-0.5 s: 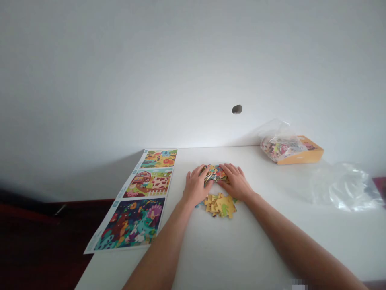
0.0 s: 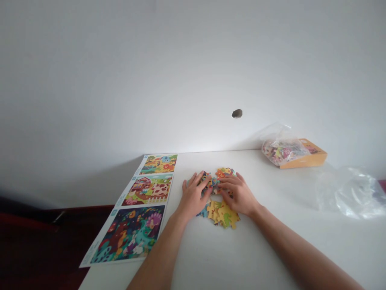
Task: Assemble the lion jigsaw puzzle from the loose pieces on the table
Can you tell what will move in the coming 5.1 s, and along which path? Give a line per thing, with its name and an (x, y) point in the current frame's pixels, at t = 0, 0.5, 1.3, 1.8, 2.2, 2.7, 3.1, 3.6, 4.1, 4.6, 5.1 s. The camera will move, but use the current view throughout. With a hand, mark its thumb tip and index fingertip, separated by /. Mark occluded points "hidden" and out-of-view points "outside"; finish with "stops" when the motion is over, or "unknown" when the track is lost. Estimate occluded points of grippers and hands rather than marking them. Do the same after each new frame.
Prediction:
left hand: (208, 189)/(211, 177) (201, 185)/(202, 172) (208, 193)/(217, 180) (210, 194)/(204, 175) (204, 190)/(209, 178) (208, 192)/(212, 181) (210, 193)/(203, 176) (215, 198)/(213, 179) (212, 200)/(220, 192) (204, 189)/(207, 181) (195, 186)/(205, 182)
right hand: (224, 192)/(218, 187) (225, 189)/(222, 181) (225, 194)/(216, 185) (224, 197)/(220, 196) (220, 196)/(217, 183) (221, 197)/(217, 187) (225, 188)/(225, 179) (225, 192)/(226, 179) (226, 194)/(220, 182) (224, 198)/(219, 186) (227, 197)/(220, 188)

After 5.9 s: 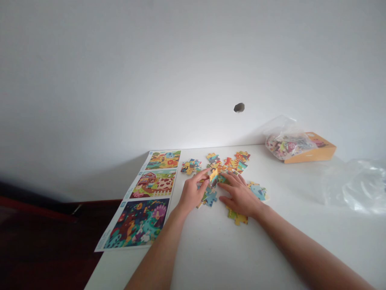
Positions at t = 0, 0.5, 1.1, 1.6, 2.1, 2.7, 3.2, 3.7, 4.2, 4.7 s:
pile of colorful loose puzzle pieces: (220, 182) (220, 181) (220, 180) (221, 179) (219, 172) (219, 169) stops
left hand: (207, 180)/(209, 170) (202, 181)/(206, 173) (201, 180)/(198, 170) (212, 201)/(216, 179) (213, 192)/(217, 181) (205, 186)/(214, 179) (214, 190)/(217, 181) (210, 188)/(215, 183) (202, 193)/(215, 184) (197, 181)/(194, 172)
right hand: (223, 197)/(217, 185) (223, 195)/(217, 184) (228, 187)/(224, 176) (230, 204)/(221, 181) (225, 187)/(222, 175) (233, 181)/(231, 172) (226, 188)/(226, 178) (240, 185)/(233, 181) (238, 197)/(227, 188) (236, 185)/(235, 170)

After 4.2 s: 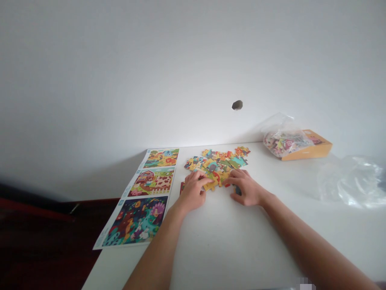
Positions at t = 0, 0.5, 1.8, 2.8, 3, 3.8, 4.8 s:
pile of colorful loose puzzle pieces: (216, 167) (215, 167) (213, 164) (205, 160) stops
yellow puzzle piece with orange stripes: hidden hidden hidden (231, 159) (232, 160) (231, 162) (235, 167)
left hand: (200, 190)/(213, 181) (195, 179)/(192, 170) (205, 184)/(212, 179) (196, 186)/(211, 178) (198, 186)/(212, 178) (200, 186)/(213, 179) (203, 184)/(212, 178)
right hand: (236, 194)/(225, 186) (234, 182)/(233, 167) (233, 178)/(232, 167) (239, 166)/(234, 161) (235, 167)/(238, 166) (235, 169)/(237, 168) (238, 172)/(238, 165)

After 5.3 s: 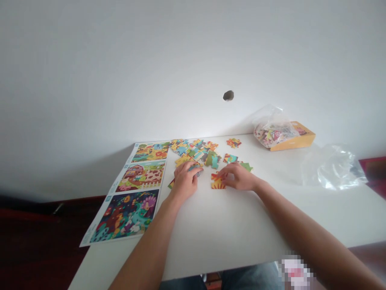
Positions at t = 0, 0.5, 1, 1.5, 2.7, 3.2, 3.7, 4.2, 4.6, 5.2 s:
yellow puzzle piece with orange stripes: (218, 181) (211, 184) (213, 184) (210, 187) (212, 181) (214, 184) stops
teal and red puzzle piece: (230, 159) (230, 159) (228, 157) (228, 156) (228, 156) (228, 156) (224, 162) (222, 160) (227, 155) (226, 156)
left hand: (195, 175)/(203, 170) (215, 190)/(218, 184) (213, 187)/(218, 181) (198, 177)/(209, 173) (204, 175)/(208, 177) (207, 179)/(211, 174) (213, 189)/(217, 182) (194, 173)/(193, 164) (198, 175)/(198, 166) (199, 175)/(199, 168)
right hand: (224, 182)/(219, 178) (221, 179)/(216, 177) (231, 163)/(225, 162) (212, 196)/(206, 180) (221, 179)/(213, 176) (225, 166)/(222, 161) (228, 164)/(225, 162) (214, 177)/(212, 168) (223, 169)/(221, 161) (223, 169)/(221, 162)

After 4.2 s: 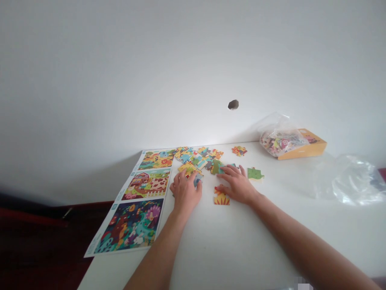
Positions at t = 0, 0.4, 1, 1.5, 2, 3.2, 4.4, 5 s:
yellow puzzle piece with orange stripes: (221, 197) (221, 197) (221, 197) (221, 197) (223, 198) (219, 195) (230, 212) (223, 204)
orange puzzle piece with gray corner: hidden hidden hidden hidden (240, 154) (240, 154) (246, 159) (240, 163)
orange and olive patterned puzzle piece: (239, 151) (239, 151) (239, 151) (239, 151) (243, 156) (232, 189) (232, 178) (232, 178)
teal and red puzzle piece: (228, 169) (233, 163) stops
left hand: (199, 182)/(199, 173) (204, 184)/(203, 175) (205, 184)/(204, 176) (205, 184)/(205, 177) (219, 198)/(223, 193) (217, 201)/(221, 189) (231, 224)/(234, 208) (226, 215)/(230, 194)
right hand: (220, 187)/(218, 177) (230, 178)/(227, 170) (230, 178)/(227, 170) (239, 165)/(239, 158) (241, 158)/(243, 156) (237, 199)/(232, 188) (248, 165)/(250, 165) (243, 171)/(247, 155)

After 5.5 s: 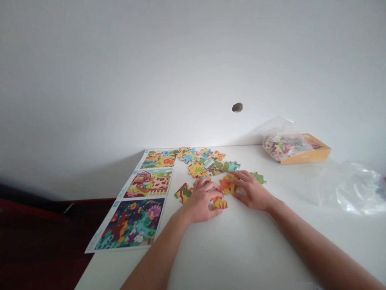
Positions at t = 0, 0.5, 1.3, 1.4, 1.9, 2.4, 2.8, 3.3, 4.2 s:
yellow puzzle piece with orange stripes: (219, 202) (218, 202) (219, 201) (219, 201) (220, 201) (220, 202) (221, 201) (216, 204) (220, 213)
orange puzzle piece with gray corner: (227, 186) (229, 189) (232, 196) (232, 197) (232, 197) (232, 198) (232, 197) (230, 204) (234, 212)
orange and olive patterned puzzle piece: (233, 180) (235, 183) (240, 193) (240, 194) (241, 195) (242, 195) (242, 193) (238, 190) (232, 184)
left hand: (222, 212)/(225, 199) (221, 211)/(224, 200) (221, 212)/(225, 196) (221, 212)/(225, 198) (220, 211)/(224, 204) (219, 212)/(223, 204) (219, 211)/(224, 204) (214, 211)/(221, 208) (218, 207)/(226, 207)
right hand: (235, 194)/(227, 184) (235, 200)/(231, 190) (231, 209)/(227, 193) (231, 209)/(227, 193) (234, 210)/(228, 196) (234, 211)/(227, 197) (245, 206)/(233, 188) (242, 197)/(239, 186) (238, 187)/(234, 186)

